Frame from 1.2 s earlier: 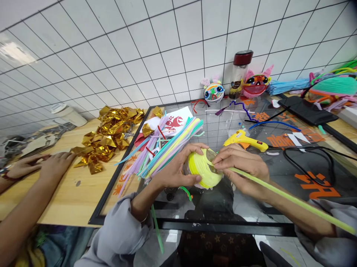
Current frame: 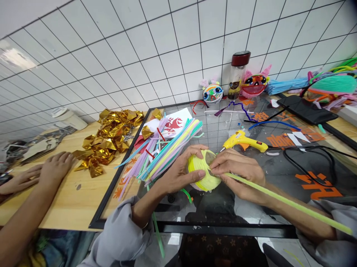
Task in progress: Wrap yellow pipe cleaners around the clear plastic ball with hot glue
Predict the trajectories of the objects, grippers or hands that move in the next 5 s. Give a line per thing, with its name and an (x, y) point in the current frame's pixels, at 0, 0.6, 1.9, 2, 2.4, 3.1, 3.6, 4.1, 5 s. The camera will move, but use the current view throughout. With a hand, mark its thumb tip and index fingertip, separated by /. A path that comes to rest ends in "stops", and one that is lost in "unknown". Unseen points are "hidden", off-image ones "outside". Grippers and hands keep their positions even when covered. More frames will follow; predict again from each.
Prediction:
long yellow pipe cleaner: (284, 202) (285, 201) (280, 132) (280, 129) (279, 123) (266, 122) (258, 121) (249, 125) (281, 116)
left hand: (208, 174)/(202, 160) (210, 186)/(208, 151) (214, 193)/(212, 156) (213, 193)/(212, 157) (213, 193)/(211, 157) (213, 192)/(210, 156) (212, 192)/(210, 154) (213, 192)/(210, 157) (210, 183)/(206, 154)
right hand: (219, 171)/(209, 180) (218, 174)/(209, 184) (225, 157)/(221, 161) (225, 158)/(222, 161) (227, 158)/(222, 159) (221, 150)/(220, 153) (224, 151)/(222, 154) (224, 147)/(223, 150) (245, 127)/(245, 126)

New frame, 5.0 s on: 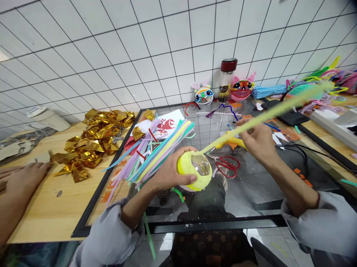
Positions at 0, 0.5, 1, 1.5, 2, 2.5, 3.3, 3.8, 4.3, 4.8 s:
clear plastic ball wrapped in yellow: (195, 171) (191, 164) (193, 166) (195, 168) stops
long yellow pipe cleaner: (262, 118) (200, 91) (225, 99) (255, 118) (254, 127) (255, 132) (256, 125) (257, 130) stops
yellow hot glue gun: (233, 141) (228, 140) (221, 130) (220, 133) stops
left hand: (201, 181)/(197, 154) (191, 168)/(191, 147) (194, 170)/(192, 148) (198, 176)/(195, 150) stops
right hand: (233, 128)/(234, 127) (230, 143)/(236, 143) (223, 139)/(228, 132) (221, 142)/(226, 136) (223, 141)/(227, 139) (223, 141)/(227, 138) (222, 142)/(228, 139) (222, 143)/(227, 140) (224, 142)/(229, 139) (222, 145)/(228, 143)

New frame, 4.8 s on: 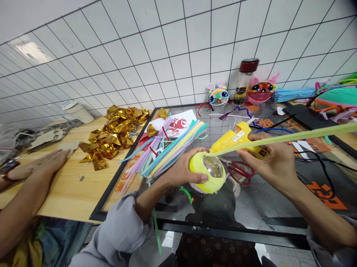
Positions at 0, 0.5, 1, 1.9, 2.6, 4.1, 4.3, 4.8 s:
long yellow pipe cleaner: (280, 139) (280, 142) (278, 137) (278, 137) (277, 147) (278, 137) (278, 141) (280, 142)

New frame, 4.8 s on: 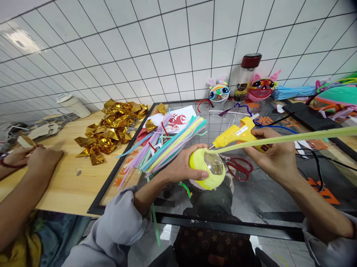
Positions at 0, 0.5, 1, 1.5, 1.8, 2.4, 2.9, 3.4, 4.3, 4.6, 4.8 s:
long yellow pipe cleaner: (280, 139) (280, 138) (278, 135) (279, 136) (278, 134) (280, 142) (281, 134) (285, 130) (277, 150) (276, 158) (279, 171)
right hand: (242, 143)/(246, 138) (240, 144)/(245, 140) (237, 146)/(244, 142) (237, 146)/(244, 144) (236, 148)/(242, 143) (240, 144)/(245, 139) (237, 145)/(242, 141) (244, 142)/(251, 141) (223, 152)/(219, 155) (224, 159)/(221, 165) (222, 165)/(217, 170)

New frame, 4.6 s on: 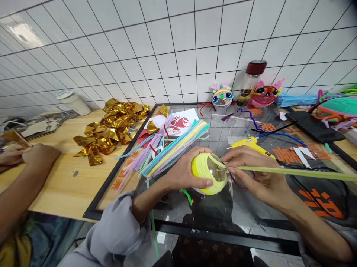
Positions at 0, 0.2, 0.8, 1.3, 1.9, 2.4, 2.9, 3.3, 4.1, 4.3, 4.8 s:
long yellow pipe cleaner: (284, 171) (287, 184) (284, 205) (286, 201) (289, 202) (290, 200) (290, 197) (291, 195) (293, 198) stops
left hand: (214, 186)/(212, 155) (215, 187)/(212, 156) (216, 188)/(213, 156) (216, 189)/(213, 156) (215, 189)/(210, 156) (214, 188)/(210, 158) (214, 190)/(210, 159) (216, 193)/(211, 160) (216, 192)/(211, 161) stops
right hand: (229, 168)/(225, 174) (227, 174)/(222, 179) (223, 182)/(218, 187) (226, 181)/(220, 189) (225, 181)/(220, 189) (225, 181)/(221, 188) (224, 180)/(221, 187) (223, 179)/(219, 186) (224, 180)/(219, 188) stops

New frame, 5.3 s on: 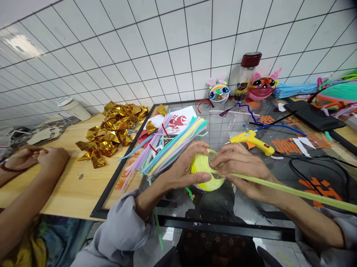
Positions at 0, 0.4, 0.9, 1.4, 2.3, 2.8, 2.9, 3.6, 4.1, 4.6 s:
long yellow pipe cleaner: (287, 189) (288, 190) (287, 190) (288, 189) (289, 188) (290, 188) (292, 189) (281, 194) (277, 204) (273, 212)
left hand: (212, 179)/(209, 158) (209, 167)/(208, 158) (210, 163)/(208, 158) (209, 163)/(208, 159) (209, 163)/(207, 159) stops
right hand: (222, 172)/(219, 180) (220, 173)/(217, 180) (220, 174)/(216, 181) (219, 175)/(216, 180) (219, 174)/(216, 180) (217, 174)/(216, 180) (218, 174)/(216, 179) (219, 176)/(221, 179) (219, 176)/(222, 181) (218, 185)/(215, 176)

